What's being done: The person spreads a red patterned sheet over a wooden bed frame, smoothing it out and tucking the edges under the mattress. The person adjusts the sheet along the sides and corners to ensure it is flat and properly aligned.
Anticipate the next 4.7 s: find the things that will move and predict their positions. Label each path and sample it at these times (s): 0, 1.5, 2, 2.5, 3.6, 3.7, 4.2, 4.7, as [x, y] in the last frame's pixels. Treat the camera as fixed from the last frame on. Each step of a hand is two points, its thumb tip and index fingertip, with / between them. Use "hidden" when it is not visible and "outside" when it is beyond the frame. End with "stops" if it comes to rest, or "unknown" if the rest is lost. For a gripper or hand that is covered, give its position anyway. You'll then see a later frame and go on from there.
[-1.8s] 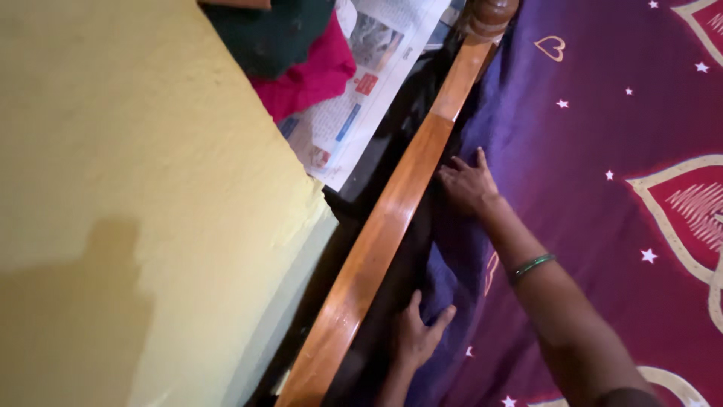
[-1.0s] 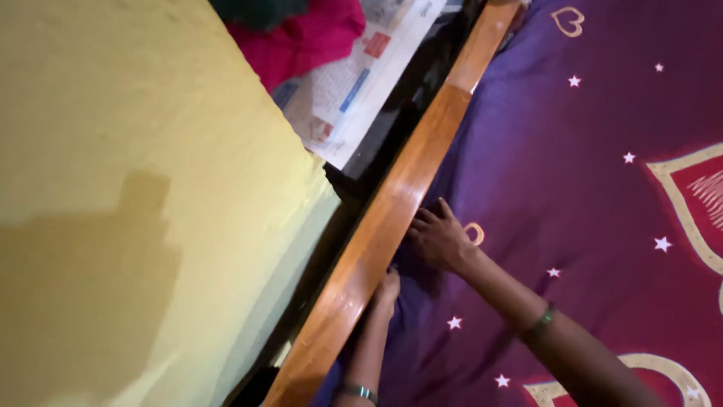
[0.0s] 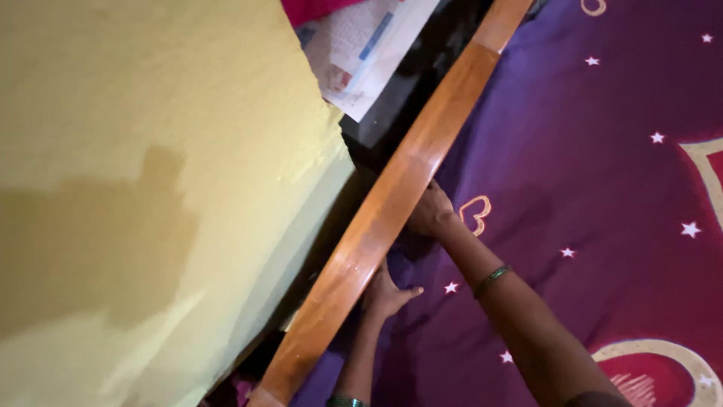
red and purple heart-patterned bedsheet: [576, 203] [544, 223] [515, 267] [525, 296] outside outside outside [451, 381]
left hand: [421, 291]/[380, 245] [402, 296]/[373, 264] [343, 375]/[307, 356] [331, 393]/[297, 355] [360, 371]/[348, 332] [362, 406]/[345, 366] outside/[337, 385] outside/[322, 402]
right hand: [405, 212]/[397, 196] [378, 265]/[379, 238] [369, 296]/[362, 274] [339, 369]/[327, 330] outside outside outside outside

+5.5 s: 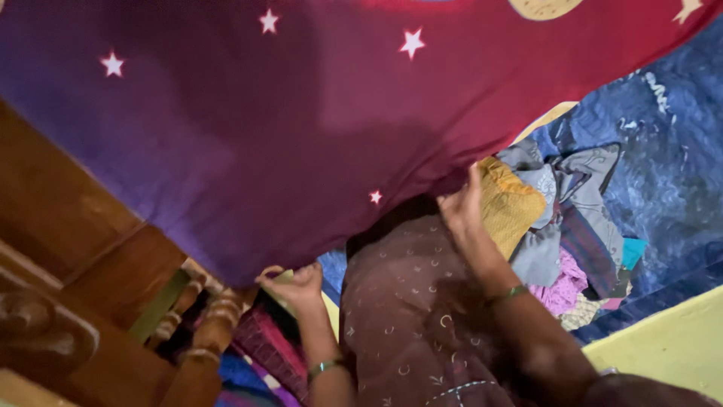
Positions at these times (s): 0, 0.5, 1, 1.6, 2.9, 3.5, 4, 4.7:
red and purple heart-patterned bedsheet: [316, 113] [313, 89] [319, 35] outside outside outside outside outside
left hand: [253, 282]/[278, 264] [267, 272]/[287, 252] [349, 213]/[377, 202] [446, 151]/[470, 137] [531, 76]/[553, 82] [524, 84]/[529, 93] [558, 65]/[558, 71] [612, 32]/[610, 36]
right hand: [475, 159]/[454, 152] [476, 156]/[450, 147] [515, 145]/[504, 139] [528, 123]/[509, 116] [672, 23]/[609, 47] outside outside outside

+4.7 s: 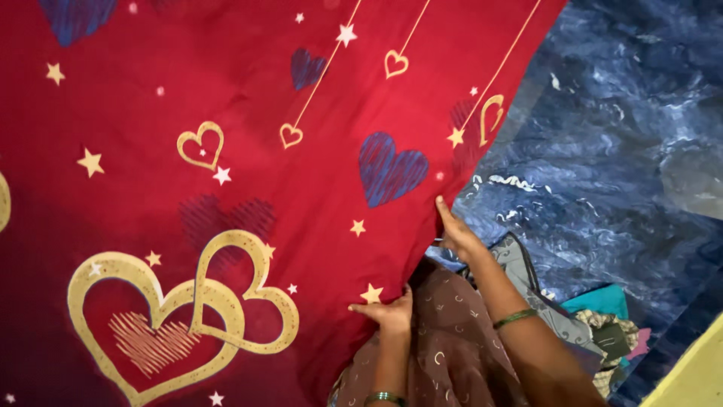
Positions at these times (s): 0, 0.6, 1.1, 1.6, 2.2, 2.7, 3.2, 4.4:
red and purple heart-patterned bedsheet: [237, 187] [262, 158] [300, 139] [308, 133] [306, 100] [307, 77] [333, 10] outside
left hand: [349, 310]/[370, 281] [363, 292]/[383, 270] [411, 223]/[431, 190] [414, 222]/[423, 193] [422, 222]/[430, 200] [426, 217]/[435, 191] [548, 31]/[541, 51] outside
right hand: [442, 201]/[435, 208] [511, 118]/[476, 116] [511, 81]/[470, 103] [556, 59]/[525, 68] [558, 33]/[523, 52] [554, 2]/[515, 40] outside/[543, 21] outside

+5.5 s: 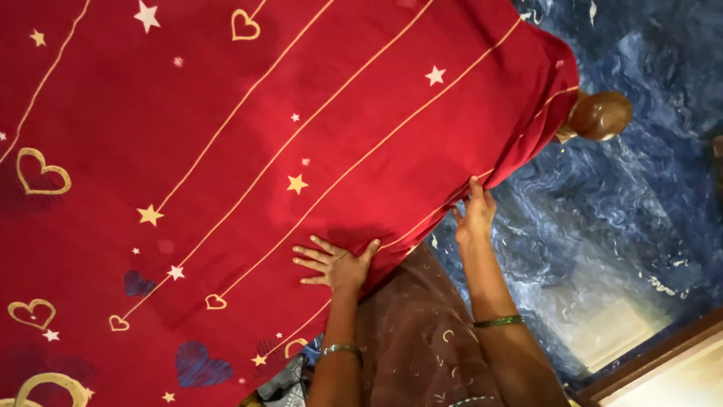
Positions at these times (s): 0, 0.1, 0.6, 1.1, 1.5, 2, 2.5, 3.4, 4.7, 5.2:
red and purple heart-patterned bedsheet: [260, 181] [256, 180] [260, 174] [285, 164] [294, 165] [273, 176] [272, 194] outside [164, 198] [289, 173]
left hand: [379, 243]/[308, 239] [378, 244]/[308, 240] [408, 253]/[422, 246] [386, 233]/[419, 200] [391, 236]/[415, 205] [393, 244]/[419, 196] [395, 234]/[423, 200] [462, 250]/[458, 221] outside/[521, 11] [526, 70]/[501, 81]
right hand: [474, 179]/[476, 177] [476, 179]/[477, 178] [514, 170]/[488, 160] [541, 146]/[521, 128] [533, 135]/[512, 117] [530, 134]/[506, 115] [542, 144]/[523, 139] outside/[721, 242] outside outside

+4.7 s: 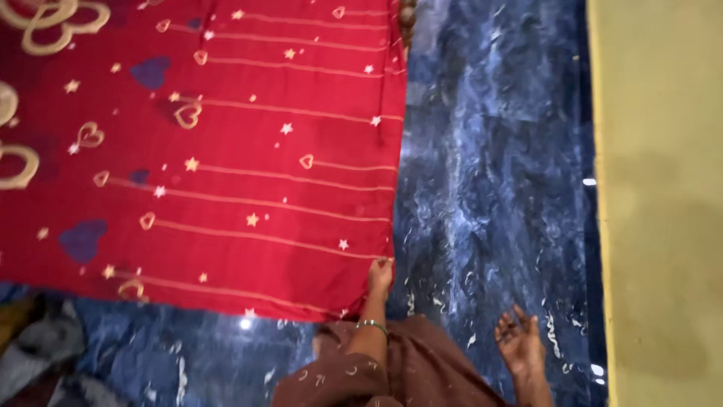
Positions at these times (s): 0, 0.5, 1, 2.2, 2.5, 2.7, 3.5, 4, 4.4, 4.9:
red and purple heart-patterned bedsheet: [215, 158] [254, 201] [286, 208] [299, 222] [301, 222] [296, 224] [292, 224] [289, 222] stops
left hand: [392, 253]/[386, 255] [367, 274]/[360, 272] [327, 301]/[334, 328] [327, 292]/[330, 296] [328, 294]/[329, 301] [328, 295]/[332, 300] [335, 305]/[337, 305] [356, 312]/[345, 305] [350, 314]/[344, 310] [359, 314]/[348, 328]
right hand: [535, 311]/[512, 301] [477, 248]/[463, 251] [384, 242]/[379, 238] [366, 298]/[362, 286] [371, 298]/[364, 286] [368, 305]/[370, 297] [365, 295]/[363, 295] [356, 300]/[356, 297] [358, 303]/[356, 290] [364, 277]/[352, 274]

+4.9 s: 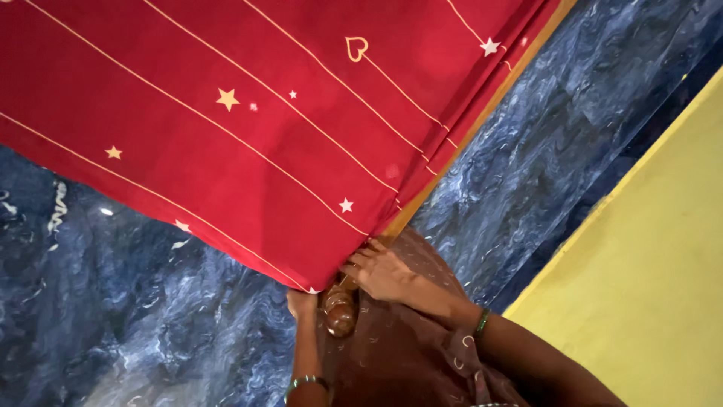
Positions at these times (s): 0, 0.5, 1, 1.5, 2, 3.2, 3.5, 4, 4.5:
red and purple heart-patterned bedsheet: [282, 119] [287, 104] [294, 96] [311, 75] [320, 56] [311, 60] [308, 46] [314, 39] [319, 46]
left hand: [319, 275]/[298, 279] [293, 275]/[272, 275] [397, 194]/[394, 166] [410, 191]/[389, 163] [411, 185]/[384, 154] [396, 179]/[388, 169] [409, 173]/[396, 154] [409, 168]/[414, 145] [415, 160]/[418, 144]
right hand: [358, 281]/[343, 264] [404, 223]/[399, 207] [389, 223]/[394, 188] [452, 163]/[450, 146] [476, 120]/[481, 95] [454, 148]/[456, 130] [449, 159]/[448, 124] [448, 156]/[444, 139] [448, 182]/[438, 144]

